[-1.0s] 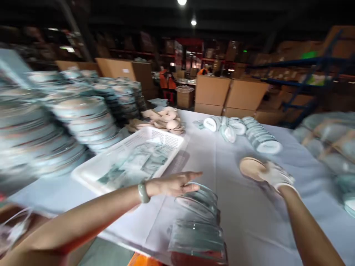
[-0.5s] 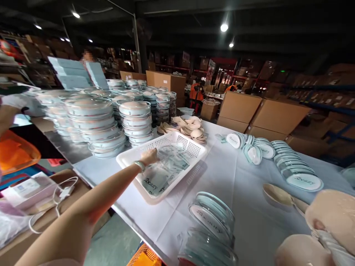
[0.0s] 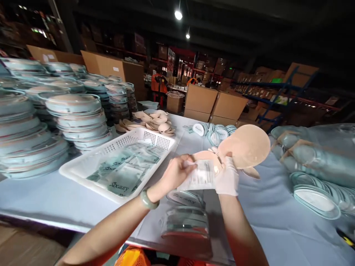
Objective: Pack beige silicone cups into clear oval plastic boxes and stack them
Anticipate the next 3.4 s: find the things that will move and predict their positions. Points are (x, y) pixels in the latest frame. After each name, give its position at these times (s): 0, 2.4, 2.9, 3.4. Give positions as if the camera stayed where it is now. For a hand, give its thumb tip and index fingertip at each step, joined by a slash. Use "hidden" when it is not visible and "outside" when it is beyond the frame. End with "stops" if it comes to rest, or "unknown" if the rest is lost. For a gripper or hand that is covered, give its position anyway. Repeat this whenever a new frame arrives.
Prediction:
beige silicone cup pair: (251, 172) (248, 169) (221, 166) hidden
small white printed sachet: hidden (137, 163) (200, 176) hidden
stack of clear oval plastic boxes: (186, 213) (186, 213) (186, 213) (195, 206)
left hand: (196, 166)/(192, 167) (147, 157)/(141, 162) (198, 164)/(188, 162) (196, 224)/(191, 184)
right hand: (227, 153)/(211, 150) (198, 145)/(197, 145) (218, 168)/(211, 161) unknown

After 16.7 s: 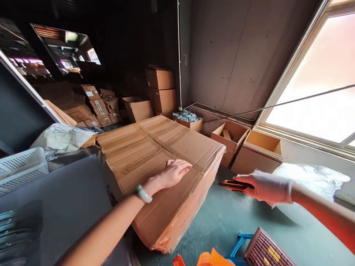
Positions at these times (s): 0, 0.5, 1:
yellow and black utility knife: (236, 185) (199, 197) (195, 194)
left hand: (184, 170)/(189, 170) (194, 162)/(185, 168) (187, 162)/(184, 168)
right hand: (245, 190)/(235, 186) (214, 195)/(208, 195) (206, 189)/(201, 191)

